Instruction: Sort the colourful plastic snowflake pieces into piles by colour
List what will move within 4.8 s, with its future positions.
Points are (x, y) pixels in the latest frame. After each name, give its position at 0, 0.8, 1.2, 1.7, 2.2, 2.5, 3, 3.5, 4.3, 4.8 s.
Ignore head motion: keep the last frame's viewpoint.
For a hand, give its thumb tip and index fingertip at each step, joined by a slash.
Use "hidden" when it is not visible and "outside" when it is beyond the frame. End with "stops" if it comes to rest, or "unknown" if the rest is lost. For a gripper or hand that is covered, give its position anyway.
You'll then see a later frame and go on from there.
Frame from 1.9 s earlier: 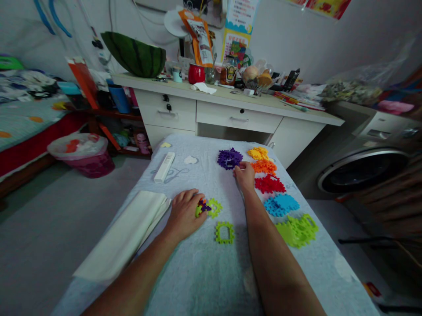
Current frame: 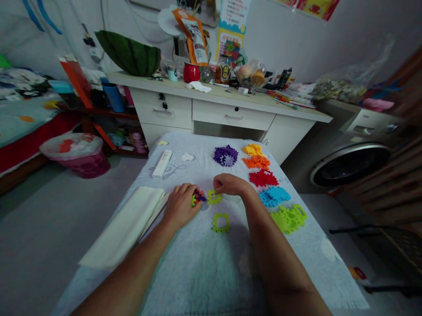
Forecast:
lime green square frame piece: (214, 197) (295, 202) (296, 214) hidden hidden hidden hidden hidden hidden hidden
lime green square frame piece: (221, 223) (221, 223) (221, 223) (221, 223) (220, 221) (222, 223) (256, 211) (296, 210) hidden hidden
lime green solid square piece: (194, 200) (194, 200) (194, 200) (195, 202) (194, 206) (193, 204) (201, 213) (209, 217) stops
purple snowflake piece: (199, 197) (199, 197) (199, 197) (202, 198) (200, 198) (201, 197) (203, 198) (211, 203) (210, 201) (214, 201)
orange snowflake piece: (200, 192) (200, 192) (200, 192) (203, 196) (202, 196) (202, 195) (202, 195) (206, 199) (206, 199) (202, 197)
left hand: (199, 201)/(199, 190) (201, 201)/(200, 191) (202, 202)/(200, 192) (202, 198)/(201, 192) (192, 199)/(198, 190) (198, 201)/(197, 189) (200, 201)/(200, 193) (197, 202)/(201, 192) (195, 201)/(202, 194) (195, 203)/(205, 196)
right hand: (219, 193)/(217, 192) (304, 207)/(301, 204) (308, 221)/(299, 214) (252, 210)/(245, 206) (212, 224)/(214, 209) (218, 237)/(216, 212) (251, 218)/(252, 203) (292, 210)/(296, 207) (222, 214)/(210, 203) (218, 209)/(212, 203)

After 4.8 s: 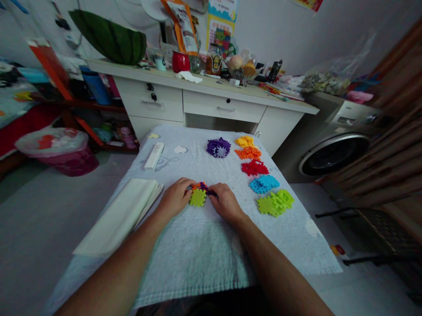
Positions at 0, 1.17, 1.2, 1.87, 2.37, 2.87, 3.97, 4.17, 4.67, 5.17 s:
lime green solid square piece: (198, 198) (198, 198) (198, 198) (198, 198) (198, 198) (198, 198) (213, 181) (213, 181) (224, 184) (283, 193)
purple snowflake piece: (208, 190) (210, 186) (212, 185) (225, 155) (218, 153) hidden hidden hidden hidden hidden
right hand: (211, 196)/(205, 192) (218, 190)/(212, 187) (219, 189)/(213, 186) (226, 158)/(226, 156) (218, 159)/(217, 156) (212, 180)/(210, 179) (216, 192)/(216, 186) (217, 190)/(216, 181) (232, 185)/(232, 183) (288, 192)/(289, 189)

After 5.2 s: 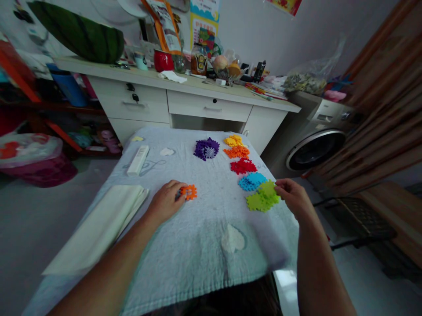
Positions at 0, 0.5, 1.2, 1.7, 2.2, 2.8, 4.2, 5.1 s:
orange snowflake piece: (189, 192) (189, 192) (188, 193) (188, 192) (189, 192) (192, 192) (233, 166) (234, 167)
right hand: (274, 187)/(275, 185) (276, 190)/(276, 190) (192, 203)/(187, 190) (193, 198)/(190, 192) (191, 200)/(189, 188) (189, 201)/(190, 186) (232, 167)/(231, 164) (236, 165)/(233, 164)

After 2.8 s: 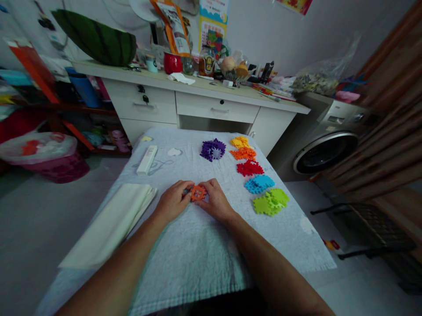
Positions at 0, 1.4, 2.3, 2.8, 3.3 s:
orange snowflake piece: (198, 193) (239, 167) (240, 169) (243, 152) (239, 153)
right hand: (196, 201)/(197, 187) (239, 169)/(238, 166) (243, 167)/(239, 166) (246, 150)/(245, 150) (247, 151)/(244, 151)

